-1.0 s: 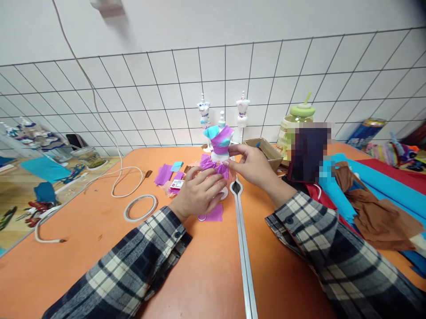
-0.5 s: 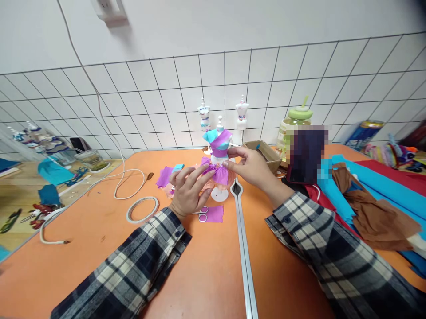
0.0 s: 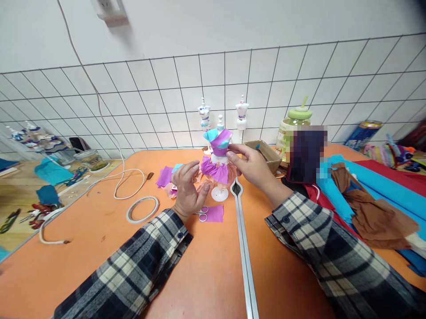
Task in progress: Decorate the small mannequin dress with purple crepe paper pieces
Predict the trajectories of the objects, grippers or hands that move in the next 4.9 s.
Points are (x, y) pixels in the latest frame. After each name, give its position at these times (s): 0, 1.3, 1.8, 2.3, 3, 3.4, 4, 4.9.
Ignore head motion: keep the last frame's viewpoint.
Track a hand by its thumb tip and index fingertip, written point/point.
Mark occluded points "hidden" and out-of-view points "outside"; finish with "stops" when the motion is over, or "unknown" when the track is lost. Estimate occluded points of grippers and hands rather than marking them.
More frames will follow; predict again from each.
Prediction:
white double-sided tape roll: (142, 210) (146, 211) (190, 239) (199, 229) (204, 219) (200, 221) (188, 220) hidden
left hand: (206, 185)/(201, 169) (146, 225)/(141, 221) (197, 232)/(204, 230) (201, 226)/(206, 229) (201, 226)/(207, 225) (200, 230)/(207, 226) (195, 226)/(192, 232) (164, 198)/(156, 200)
right hand: (226, 153)/(224, 148) (224, 222)/(217, 218) (208, 225)/(200, 213) (211, 218)/(212, 218) (216, 213)/(211, 204) (217, 212)/(215, 205) (210, 243)/(208, 244) (216, 238)/(210, 240)

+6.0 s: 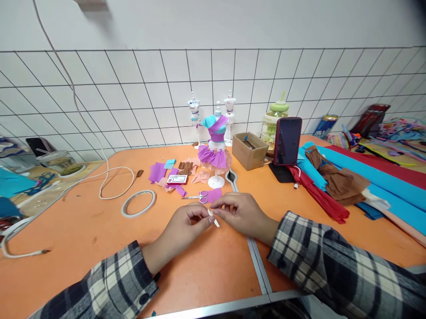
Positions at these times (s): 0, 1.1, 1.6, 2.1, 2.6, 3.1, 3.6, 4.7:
short strip of tape: (214, 219) (214, 223) (215, 224) (216, 227) (220, 197) (210, 193) stops
left hand: (214, 217)/(213, 225) (214, 222)/(213, 230) (215, 222)/(214, 229) (214, 225)/(214, 230) (210, 214)/(209, 216) (211, 193)/(212, 199) (213, 201)/(216, 203) (209, 203)/(215, 205)
right hand: (215, 211)/(210, 208) (264, 157)/(263, 143) (215, 216)/(208, 208) (217, 216)/(216, 219) (224, 193)/(223, 196) (215, 187)/(213, 189) (214, 197)/(212, 198) (214, 197)/(209, 199)

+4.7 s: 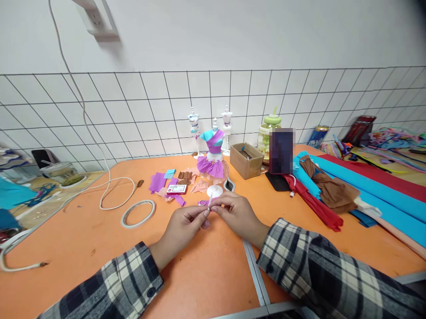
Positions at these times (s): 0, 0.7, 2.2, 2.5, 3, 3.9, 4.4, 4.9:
short strip of tape: (210, 205) (206, 214) (216, 222) (220, 233) (227, 235) (222, 231) stops
left hand: (208, 212)/(214, 214) (207, 214)/(210, 218) (211, 233)/(219, 237) (212, 242)/(221, 245) (220, 241)/(229, 245) (216, 236)/(223, 238) (219, 241)/(226, 242) (218, 238)/(226, 239)
right hand: (213, 206)/(208, 208) (210, 210)/(206, 213) (215, 210)/(217, 212) (245, 185)/(244, 187) (257, 149)/(255, 147) (246, 184)/(244, 181) (254, 154)/(252, 151) (255, 161)/(252, 155)

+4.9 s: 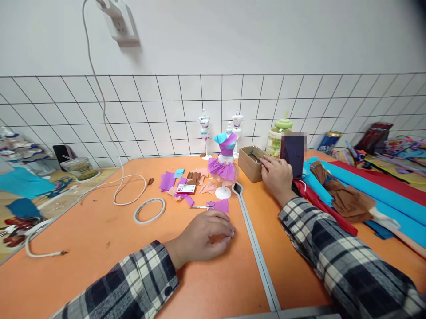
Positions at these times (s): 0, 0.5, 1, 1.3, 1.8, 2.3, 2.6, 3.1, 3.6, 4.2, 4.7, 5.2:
short strip of tape: (234, 234) (215, 214) (216, 220) (217, 224) (213, 218) (217, 224) (222, 218) (227, 213) (227, 217) (224, 221) (240, 211) (241, 210)
left hand: (228, 239)/(237, 241) (213, 216)/(214, 218) (212, 225)/(214, 225) (212, 226)/(214, 228) (207, 220)/(208, 223) (210, 226)/(212, 229) (215, 223)/(214, 227) (216, 220)/(220, 216) (223, 219)/(222, 223) (223, 223)/(221, 226) (219, 221)/(219, 223) (217, 219)/(219, 218)
right hand: (264, 165)/(261, 159) (228, 217)/(216, 202) (229, 221)/(216, 215) (223, 220)/(220, 222) (228, 218)/(223, 213) (222, 221)/(221, 222) (229, 223)/(231, 223) (232, 209)/(241, 216) (230, 213)/(237, 222) (227, 217)/(224, 219) (245, 209)/(239, 212) (244, 209)/(240, 211)

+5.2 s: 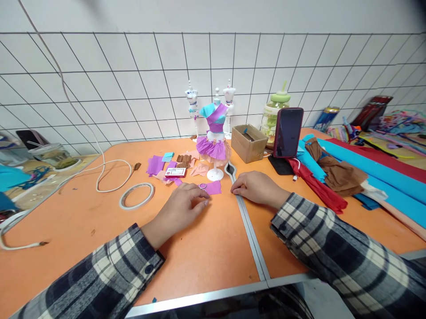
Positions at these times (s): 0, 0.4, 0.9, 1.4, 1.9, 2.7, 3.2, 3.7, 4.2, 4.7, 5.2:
small purple crepe paper piece: (212, 188) (212, 188) (209, 202) (212, 199) (213, 199) (214, 199) (213, 202) (213, 201) (215, 203) (216, 204) (216, 207)
small silver scissors: (202, 187) (201, 189) (194, 185) (188, 182) stops
left hand: (207, 201)/(210, 200) (199, 195)/(200, 193) (194, 192)/(195, 191) (212, 213)/(212, 217) (211, 211)/(212, 215) (212, 211)/(214, 213) (210, 209)/(213, 213) (211, 209)/(213, 213) (211, 208)/(214, 211) stops
right hand: (235, 190)/(231, 192) (224, 196)/(217, 185) (218, 207)/(210, 202) (217, 210)/(217, 211) (217, 211)/(217, 210) (220, 208)/(218, 210) (219, 207)/(218, 207) stops

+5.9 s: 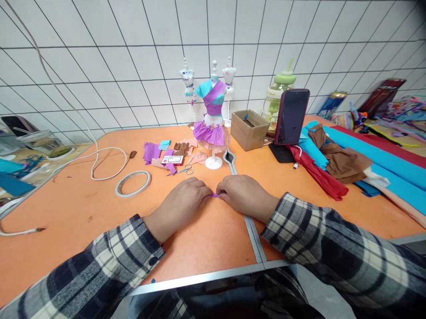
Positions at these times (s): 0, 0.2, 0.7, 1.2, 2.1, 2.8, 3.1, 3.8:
short strip of tape: hidden hidden hidden hidden (231, 180) (210, 184) (213, 192) (214, 191)
small purple crepe paper piece: (215, 195) (215, 195) (216, 196) (208, 195) (208, 187) (206, 179) (211, 182) (212, 182)
left hand: (209, 196)/(211, 198) (211, 196)/(211, 198) (212, 199)/(209, 204) (213, 194)/(213, 193) (204, 187)/(205, 191) (206, 180)/(204, 185) (207, 186)/(208, 190) (208, 185)/(209, 189)
right hand: (219, 193)/(220, 196) (222, 192)/(221, 196) (222, 192)/(219, 195) (216, 190)/(217, 192) (232, 180)/(233, 181) (212, 182)/(210, 187) (209, 186)/(211, 189) (208, 184)/(211, 187)

